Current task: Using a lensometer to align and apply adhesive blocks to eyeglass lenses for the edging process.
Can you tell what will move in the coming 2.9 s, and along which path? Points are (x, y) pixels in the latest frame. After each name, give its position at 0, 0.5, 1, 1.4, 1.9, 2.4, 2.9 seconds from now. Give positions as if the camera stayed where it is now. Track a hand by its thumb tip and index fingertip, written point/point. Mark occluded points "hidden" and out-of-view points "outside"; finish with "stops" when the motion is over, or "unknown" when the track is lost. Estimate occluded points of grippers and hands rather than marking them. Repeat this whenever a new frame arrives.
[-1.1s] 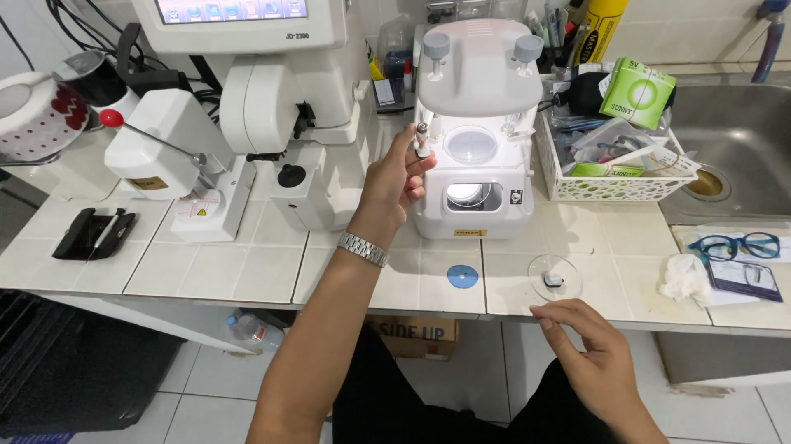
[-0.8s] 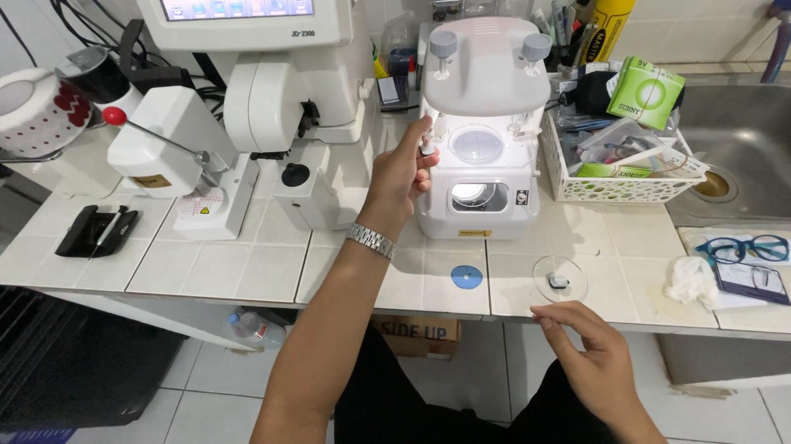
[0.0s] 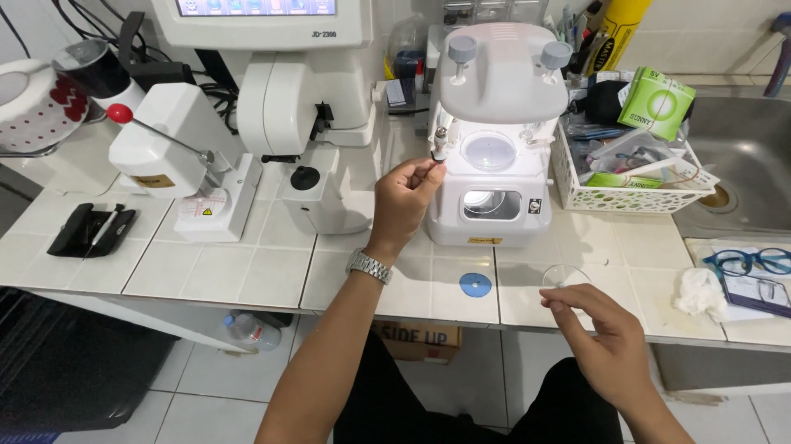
small adhesive lens block: (439, 155) (440, 156) (440, 156) (496, 145) (495, 151) (494, 151) (483, 154)
left hand: (441, 169)/(440, 168) (429, 171)/(431, 175) (408, 229)/(400, 242) (409, 228)/(414, 221) (403, 218)/(411, 216) (399, 211)/(408, 206) (396, 169)/(426, 181)
right hand: (557, 305)/(541, 298) (551, 151)/(535, 142) (445, 53)/(478, 55) (458, 56)/(456, 51) (452, 73)/(446, 58) (451, 79)/(442, 58) (447, 69)/(453, 58)

